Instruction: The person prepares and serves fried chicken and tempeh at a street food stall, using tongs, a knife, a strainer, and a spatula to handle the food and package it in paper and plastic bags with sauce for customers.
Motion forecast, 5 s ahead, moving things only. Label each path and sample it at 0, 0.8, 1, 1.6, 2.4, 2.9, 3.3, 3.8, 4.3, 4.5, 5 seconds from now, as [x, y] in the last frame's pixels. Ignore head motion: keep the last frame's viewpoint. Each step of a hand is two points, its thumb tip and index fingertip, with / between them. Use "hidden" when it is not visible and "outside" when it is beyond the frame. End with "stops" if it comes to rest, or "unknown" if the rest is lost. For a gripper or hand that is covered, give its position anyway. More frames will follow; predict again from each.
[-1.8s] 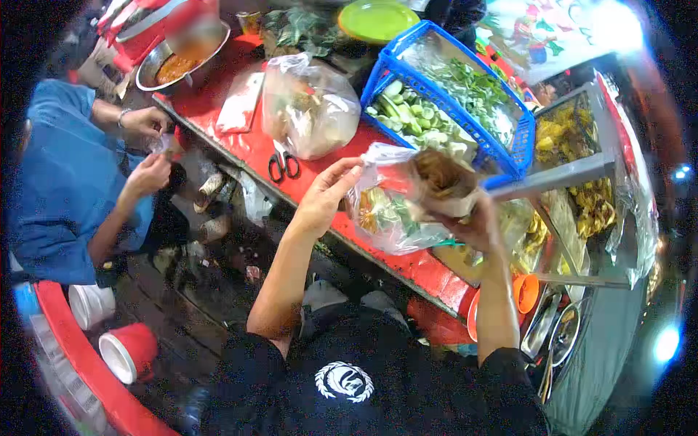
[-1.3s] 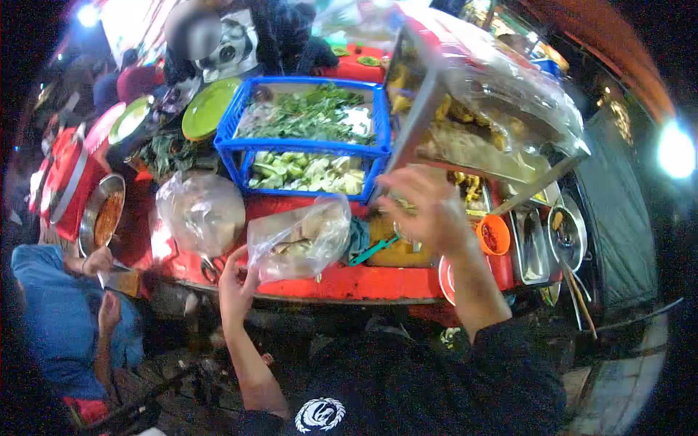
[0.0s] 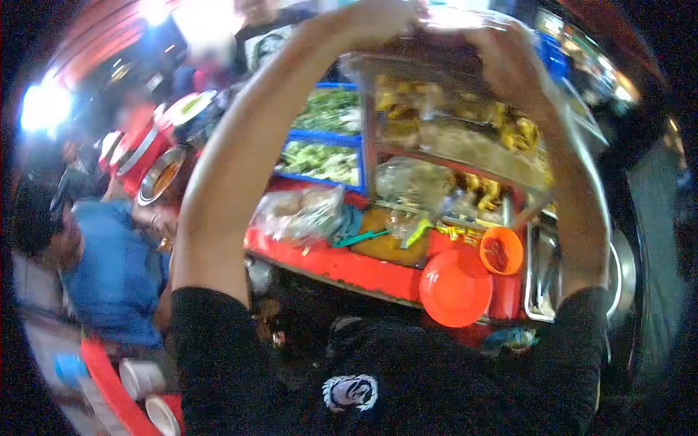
brown wrapping paper sheet: hidden hidden [429, 193] [526, 406] [517, 341] [539, 360] [541, 309] [570, 280] [562, 311] [556, 316] [561, 309]
black tongs: hidden hidden hidden [599, 360] [555, 270] [629, 251] [613, 275] [629, 273] [619, 288] [619, 283] [608, 289]
fried eggplant piece: hidden hidden hidden hidden hidden hidden [606, 267] [620, 244] [557, 288] [550, 293] [561, 306]
fried eggplant piece: hidden hidden hidden hidden hidden hidden hidden hidden [609, 284] [608, 277] [593, 299]
left hand: [408, 29]/[427, 30] [454, 111]/[467, 84] [364, 154]/[353, 110] [524, 362]/[531, 342] [501, 351]/[502, 341] [525, 343]/[524, 345] [528, 261]/[538, 258] [551, 254]/[558, 247] [560, 282]/[563, 279] [551, 291]/[556, 286] [542, 284]/[553, 270]
right hand: [469, 43]/[442, 28] [480, 39]/[474, 33] [591, 260]/[592, 230] [558, 407]/[560, 394] [542, 287]/[561, 281] [635, 271]/[640, 259] [622, 289]/[625, 284] [648, 295]/[642, 296] [631, 301]/[629, 289] [636, 297]/[635, 283] [630, 306]/[624, 294]

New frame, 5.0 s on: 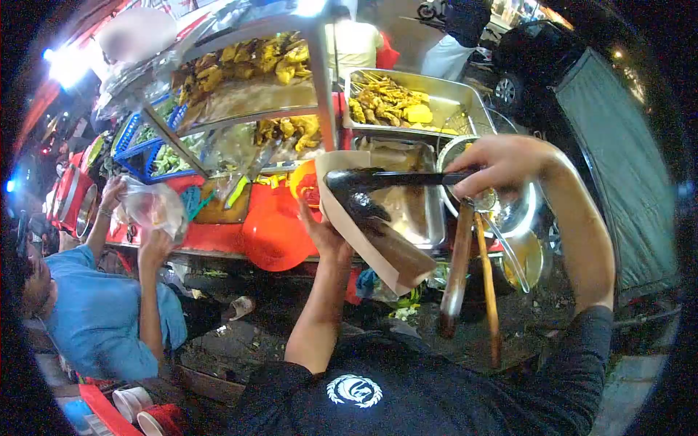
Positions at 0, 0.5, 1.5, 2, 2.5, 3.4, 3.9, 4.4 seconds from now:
brown wrapping paper sheet: [369, 227] [267, 266] [247, 286] [187, 304] [193, 226] [195, 230] [211, 251] [204, 247]
black tongs: [401, 179] [300, 254] [225, 279] [368, 199] [387, 193] stops
fried eggplant piece: [365, 223] [248, 265] hidden hidden hidden hidden hidden hidden
fried eggplant piece: [358, 198] [251, 250] [211, 247] [168, 294] [182, 224] hidden hidden hidden
left hand: [303, 200]/[334, 181] [222, 241]/[246, 223] [190, 268]/[214, 244] [148, 300]/[155, 275] [164, 268]/[185, 230] [187, 238]/[189, 227] [199, 244]/[205, 239] [196, 242]/[197, 233]
right hand: [465, 195]/[461, 183] [338, 294]/[324, 239] [238, 328]/[250, 292] [364, 216]/[391, 217] [190, 313]/[214, 256] [206, 234]/[195, 204] [320, 185]/[327, 182] [317, 180]/[327, 175]

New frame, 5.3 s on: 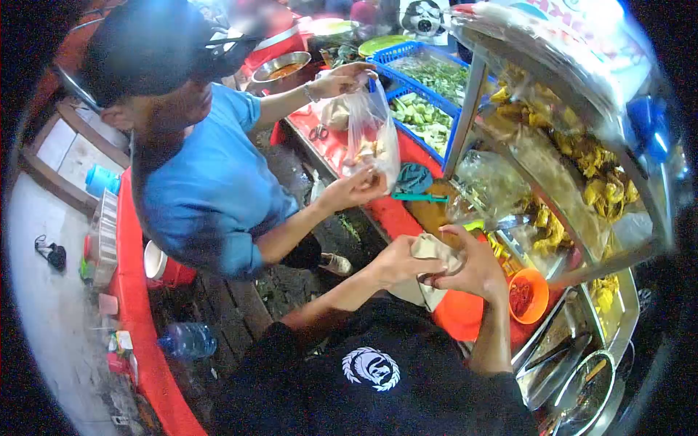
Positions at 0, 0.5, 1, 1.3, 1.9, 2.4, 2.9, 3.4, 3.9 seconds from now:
brown wrapping paper sheet: [434, 257] [323, 109] hidden hidden hidden hidden hidden hidden hidden
brown wrapping paper sheet: hidden hidden hidden hidden hidden [471, 421] [508, 408] [496, 382] [539, 368]
black tongs: [556, 358] [556, 358] [556, 358] [556, 358] [556, 358] [556, 358] [556, 358] [554, 345] [612, 397]
left hand: [441, 262]/[440, 258] [333, 108]/[333, 107] [424, 71]/[428, 58] [512, 36]/[520, 30] [548, 53]/[547, 29] [143, 165]/[128, 51] [574, 361]/[583, 354] [475, 362]/[497, 352] [560, 329]/[557, 344]
right hand: [438, 280]/[447, 235] [436, 208]/[434, 204] [516, 89]/[514, 73] [557, 75]/[554, 66] [576, 59]/[576, 59] outside [549, 409]/[561, 405] [529, 354]/[556, 369] [604, 414]/[611, 416]

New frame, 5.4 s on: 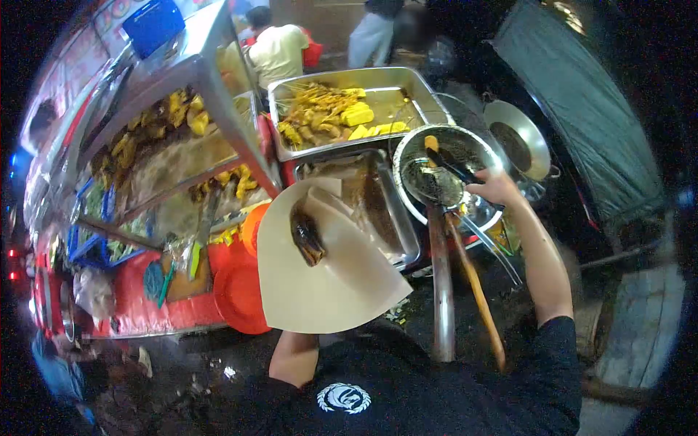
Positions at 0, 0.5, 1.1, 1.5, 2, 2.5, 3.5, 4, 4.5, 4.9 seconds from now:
brown wrapping paper sheet: [325, 259] [332, 263] [175, 396] [149, 428] [107, 406] [100, 404] [81, 388] [78, 382] [79, 387] [74, 373]
black tongs: [460, 172] [402, 226] [342, 217] hidden hidden hidden hidden hidden hidden hidden
fried eggplant piece: [308, 237] [232, 326] [170, 407] outside [105, 418] [96, 407] [78, 379] [80, 376] [80, 379] [77, 367]
golden fried tempeh slice: [432, 146] [337, 218] [185, 397] [160, 430] [114, 417] [105, 407] [84, 383] [84, 380] [83, 383] [81, 370]
left hand: [293, 241]/[314, 226] [266, 248]/[286, 227] [162, 407]/[157, 395] outside [114, 428]/[107, 423] [103, 416]/[98, 410] [79, 391]/[76, 384] [78, 390]/[76, 384] [79, 394]/[78, 387] [107, 409]/[112, 405]
right hand: [470, 187]/[480, 176] [467, 276]/[461, 248] [347, 253]/[360, 240] [291, 255]/[298, 237] [131, 347]/[125, 340] [106, 365]/[107, 358] [76, 370]/[80, 372] [71, 374]/[73, 380] [73, 377]/[75, 384] [69, 368]/[73, 375]

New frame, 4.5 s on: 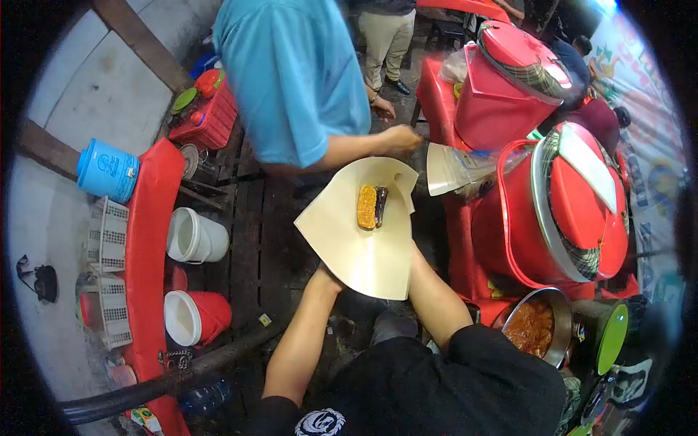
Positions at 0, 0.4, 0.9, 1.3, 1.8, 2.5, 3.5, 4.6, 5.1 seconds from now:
brown wrapping paper sheet: [363, 229] [405, 222] [423, 234] [442, 247] [416, 277] [410, 246] [421, 286] [451, 340] [470, 401]
fried eggplant piece: [381, 206] [410, 200] [435, 214] [448, 229] [402, 257] hidden [387, 294] [418, 339] [428, 401]
golden fried tempeh slice: [366, 206] [400, 203] [425, 216] [437, 230] [394, 264] hidden [384, 279] [426, 325] [435, 394]
left hand: [341, 228]/[362, 225] [318, 327]/[328, 328] [302, 378]/[310, 375] [310, 333]/[314, 332] [367, 256]/[376, 248] [382, 268]/[375, 252] [380, 302]/[381, 271] [398, 312]/[408, 291] [413, 386]/[423, 353]
right hand: [388, 193]/[366, 191] [419, 196]/[396, 194] [450, 214]/[425, 211] [465, 239]/[436, 232] [438, 257]/[402, 253] [433, 243]/[391, 253] [470, 320]/[457, 290] [515, 386]/[501, 359] outside/[497, 414]

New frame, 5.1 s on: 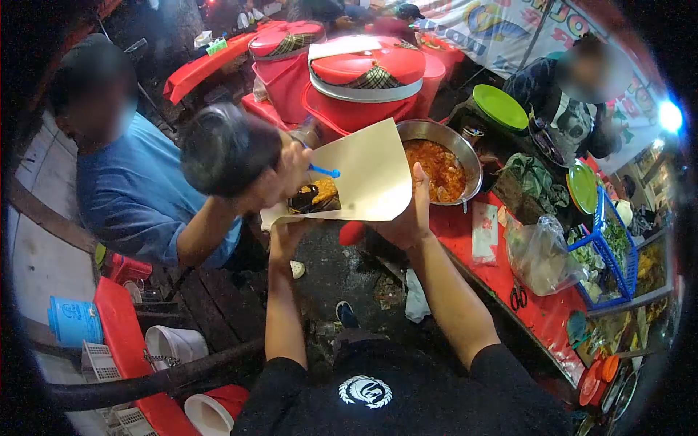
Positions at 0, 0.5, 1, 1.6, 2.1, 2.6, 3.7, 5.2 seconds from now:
brown wrapping paper sheet: [349, 178] [372, 174] [512, 308] [559, 341] [547, 371] [551, 408] [587, 396] [577, 368]
fried eggplant piece: [322, 206] [345, 203] hidden hidden hidden hidden hidden hidden
golden fried tempeh slice: [316, 194] [355, 193] [520, 317] hidden hidden hidden hidden hidden
left hand: [311, 215]/[298, 193] [351, 222]/[342, 203] [493, 334]/[495, 272] [545, 347]/[550, 337] [545, 372]/[545, 369] [571, 396]/[563, 399] [595, 387]/[590, 384] [580, 369]/[577, 366]
right hand: [418, 164]/[370, 157] [418, 244]/[451, 191] [499, 347]/[524, 297] [556, 365]/[573, 346] [546, 382]/[552, 379] [542, 414]/[543, 407] [615, 370]/[616, 373] [573, 380]/[581, 360]

